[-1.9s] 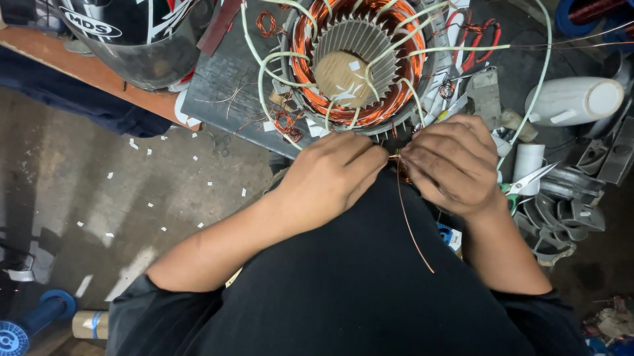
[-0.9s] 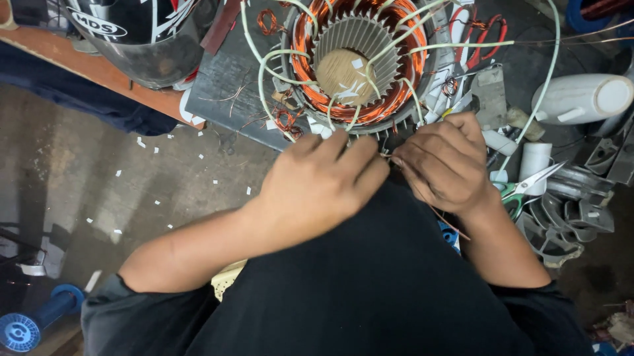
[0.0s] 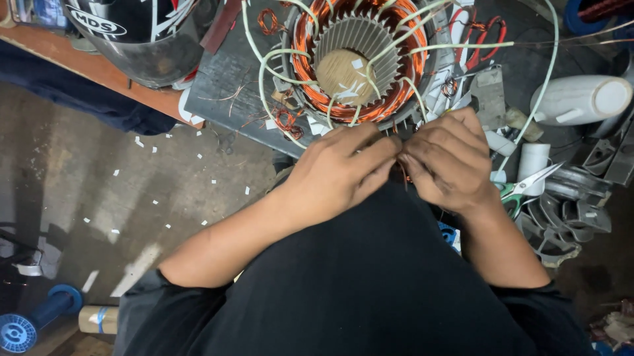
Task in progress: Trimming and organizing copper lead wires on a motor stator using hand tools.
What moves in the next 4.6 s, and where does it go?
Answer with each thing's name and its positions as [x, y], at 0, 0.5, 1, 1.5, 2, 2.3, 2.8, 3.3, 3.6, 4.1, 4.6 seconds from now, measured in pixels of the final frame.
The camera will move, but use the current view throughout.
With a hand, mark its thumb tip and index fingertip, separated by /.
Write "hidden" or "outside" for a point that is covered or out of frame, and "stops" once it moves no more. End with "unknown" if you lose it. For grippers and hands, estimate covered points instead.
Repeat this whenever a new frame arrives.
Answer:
copper lead wires with pale sleeves: [399, 154] [399, 149] [400, 149] [397, 133] [396, 128] [406, 130] [398, 126] [391, 115] [399, 122] [394, 117] [390, 112]
left hand: [393, 159]/[396, 146] [389, 150]/[384, 150] [384, 150]/[389, 147] [381, 137]/[389, 130] [386, 135]/[383, 135] [393, 133]/[393, 131] [379, 119]/[384, 130] [380, 122]/[366, 127] [388, 125]/[379, 131] [373, 121]/[371, 134] [373, 115]/[369, 125]
right hand: [402, 152]/[408, 151] [405, 151]/[402, 141] [394, 129]/[396, 88] [412, 143]/[412, 113] [394, 144]/[391, 138] [407, 161]/[407, 150] [396, 90]/[402, 97] [435, 81]/[443, 85] [403, 151]/[406, 151] [382, 72]/[402, 71] [437, 126]/[439, 130]

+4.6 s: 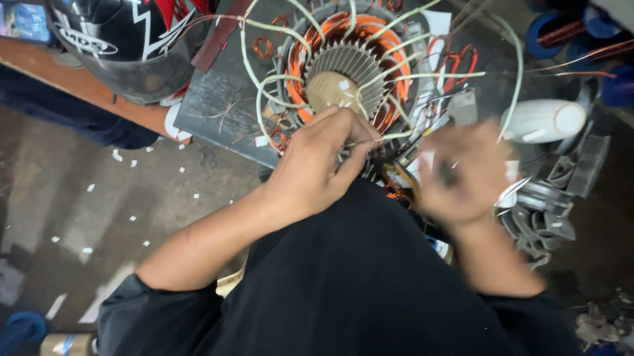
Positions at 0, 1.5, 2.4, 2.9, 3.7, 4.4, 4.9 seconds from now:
copper lead wires with pale sleeves: [382, 138] [373, 138] [383, 142] [379, 132] [371, 127] [374, 135] [363, 123]
left hand: [367, 141]/[363, 150] [357, 143]/[355, 149] [374, 147]/[366, 152] [363, 137]/[361, 144] [350, 131]/[352, 140] [359, 137]/[354, 147] [352, 129]/[348, 129]
right hand: [424, 151]/[425, 154] [369, 99]/[371, 104] [399, 155]/[413, 153] [374, 106]/[377, 105] [363, 108]/[372, 104] [386, 149]/[394, 144] [362, 82]/[365, 73]

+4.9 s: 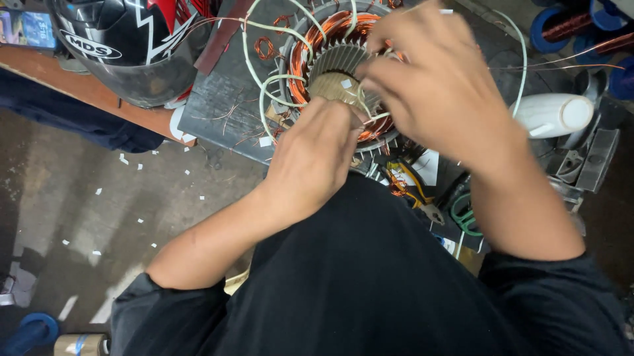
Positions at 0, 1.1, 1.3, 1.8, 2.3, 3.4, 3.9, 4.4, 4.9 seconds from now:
copper lead wires with pale sleeves: [367, 122] [377, 148] [379, 135] [380, 143] [385, 134] [366, 143] [368, 131] [370, 147] [358, 146]
left hand: [356, 128]/[352, 128] [371, 152]/[364, 150] [371, 142]/[366, 137] [376, 145]/[373, 132] [374, 141]/[384, 125] [357, 138]/[344, 154] [357, 130]/[357, 136] [362, 145]/[361, 144] [345, 138]/[346, 141]
right hand: [365, 81]/[368, 72] [383, 135]/[390, 142] [388, 136]/[389, 116] [368, 105]/[373, 109] [362, 167]/[387, 126] [359, 105]/[364, 107] [400, 153]/[402, 149] [374, 172]/[383, 180] [350, 118]/[355, 119]

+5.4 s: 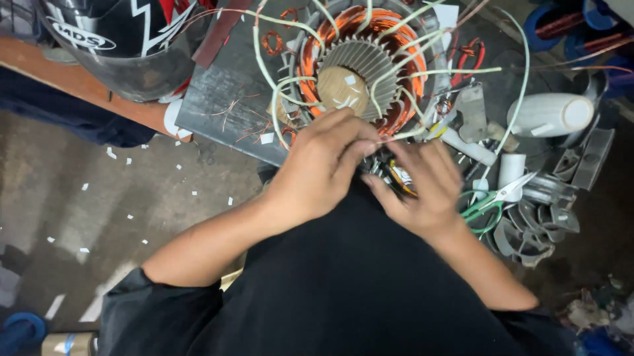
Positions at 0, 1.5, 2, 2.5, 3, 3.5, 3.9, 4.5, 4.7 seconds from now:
copper lead wires with pale sleeves: [383, 141] [381, 140] [389, 139] [384, 128] [387, 138] [373, 141] [383, 129] [389, 133] [380, 127]
left hand: [370, 139]/[377, 147] [368, 138]/[374, 144] [376, 141]/[380, 145] [371, 129]/[374, 132] [375, 134]/[380, 142] [367, 123]/[366, 121] [371, 123]/[374, 135] [378, 132]/[377, 139] [371, 129]/[364, 134]
right hand: [366, 174]/[390, 141] [382, 159]/[396, 154] [394, 98]/[401, 106] [405, 96]/[429, 103] [397, 153]/[403, 154] [374, 99]/[387, 95] [368, 158]/[393, 138] [394, 109]/[420, 107] [371, 92]/[395, 90]

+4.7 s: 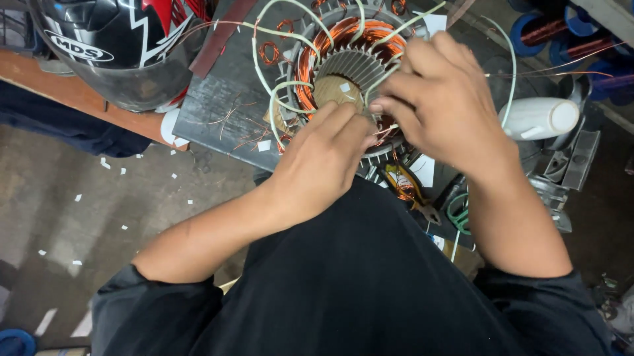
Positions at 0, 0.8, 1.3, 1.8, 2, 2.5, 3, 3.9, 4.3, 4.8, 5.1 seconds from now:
copper lead wires with pale sleeves: [378, 133] [387, 142] [384, 134] [387, 137] [385, 135] [389, 137] [387, 140] [390, 140] [387, 140] [375, 126] [382, 132]
left hand: [370, 135]/[363, 139] [377, 138]/[377, 149] [377, 134]/[371, 129] [378, 133]/[377, 145] [376, 134]/[381, 143] [379, 136]/[380, 138] [379, 141]/[372, 147] [380, 139]/[385, 142] [377, 143]/[378, 149] [370, 132]/[360, 134] [375, 137]/[365, 141]
right hand: [369, 100]/[392, 98] [388, 159]/[399, 158] [376, 115]/[390, 112] [388, 153]/[403, 140] [375, 157]/[395, 140] [411, 157]/[418, 177] [384, 103]/[389, 110] [389, 162]/[401, 172] [397, 106]/[412, 123] [380, 100]/[376, 108] [381, 102]/[394, 112]

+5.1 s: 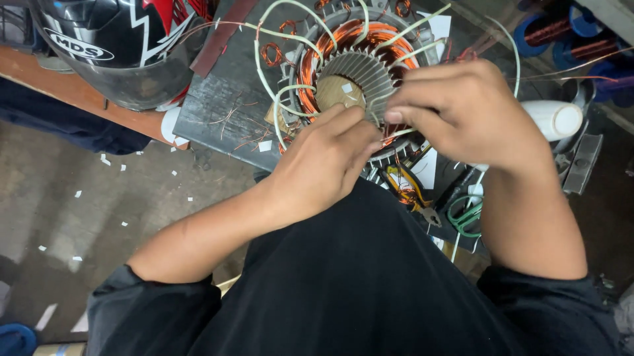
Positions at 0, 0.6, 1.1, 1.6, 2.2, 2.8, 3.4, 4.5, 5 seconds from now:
copper lead wires with pale sleeves: [385, 137] [396, 132] [366, 146] [366, 146] [381, 131] [398, 115] [409, 121] [403, 121] [403, 122]
green-handled scissors: [469, 214] [469, 214] [486, 203] [471, 224] [518, 263] [500, 134] [504, 135] [490, 142] [495, 128]
left hand: [379, 144]/[368, 148] [402, 138]/[408, 128] [388, 119]/[386, 111] [437, 254]/[439, 233] [459, 136]/[457, 152] [460, 65]/[450, 77] [455, 64]/[447, 83] [446, 63]/[430, 79] [444, 72]/[441, 86]
right hand: [385, 108]/[398, 119] [538, 183]/[532, 175] [462, 214]/[486, 202] [424, 270]/[467, 247] [491, 244]/[483, 222] [452, 110]/[469, 116] [455, 105]/[469, 132] [438, 114]/[459, 142] [436, 113]/[456, 122]

